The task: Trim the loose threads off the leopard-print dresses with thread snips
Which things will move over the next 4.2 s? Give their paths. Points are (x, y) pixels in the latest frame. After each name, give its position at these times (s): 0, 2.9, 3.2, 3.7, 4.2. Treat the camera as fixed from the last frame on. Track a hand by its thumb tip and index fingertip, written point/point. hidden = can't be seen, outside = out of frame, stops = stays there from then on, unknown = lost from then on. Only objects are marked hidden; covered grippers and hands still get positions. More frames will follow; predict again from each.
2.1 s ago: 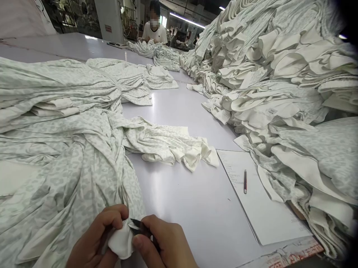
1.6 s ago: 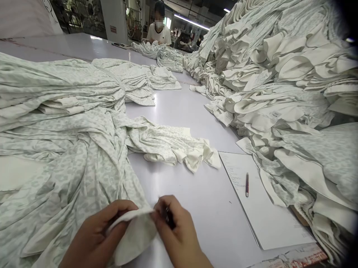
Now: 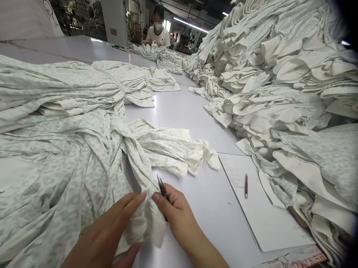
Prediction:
black thread snips: (163, 190) (171, 207) (162, 212) (177, 195) (162, 208)
pale green leopard-print dress: hidden (143, 191) (138, 194) (133, 190) (130, 189)
left hand: (133, 230)/(139, 197) (135, 219)/(137, 209) (128, 218)/(132, 212) (108, 215)/(114, 196) (121, 213)/(126, 201)
right hand: (152, 191)/(149, 196) (162, 208)/(158, 220) (151, 219)/(150, 228) (168, 197)/(170, 209) (150, 207)/(146, 206)

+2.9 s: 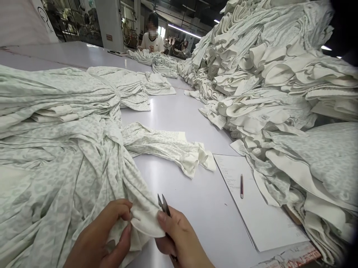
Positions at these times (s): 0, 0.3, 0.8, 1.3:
black thread snips: (166, 211) (157, 216) (172, 198) (157, 211)
pale green leopard-print dress: (139, 195) (133, 198) (128, 195) (126, 194)
left hand: (130, 225)/(133, 214) (123, 224)/(127, 217) (103, 221)/(109, 202) (117, 219)/(121, 207)
right hand: (156, 212)/(153, 224) (145, 224)/(145, 233) (164, 200)/(166, 212) (145, 212)/(141, 211)

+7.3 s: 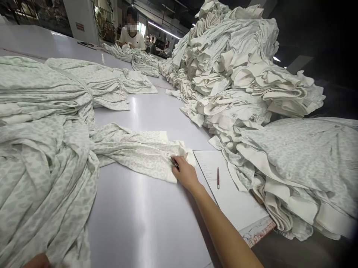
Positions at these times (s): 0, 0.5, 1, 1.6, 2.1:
black thread snips: (176, 164) (155, 219) (153, 217) (133, 241) (125, 243)
pale green leopard-print dress: (147, 158) (126, 199) (115, 207) (105, 206) (106, 208)
right hand: (172, 162)/(173, 158) (143, 221)/(155, 236) (144, 220)/(151, 230) (123, 251)/(127, 252) (118, 251)/(127, 258)

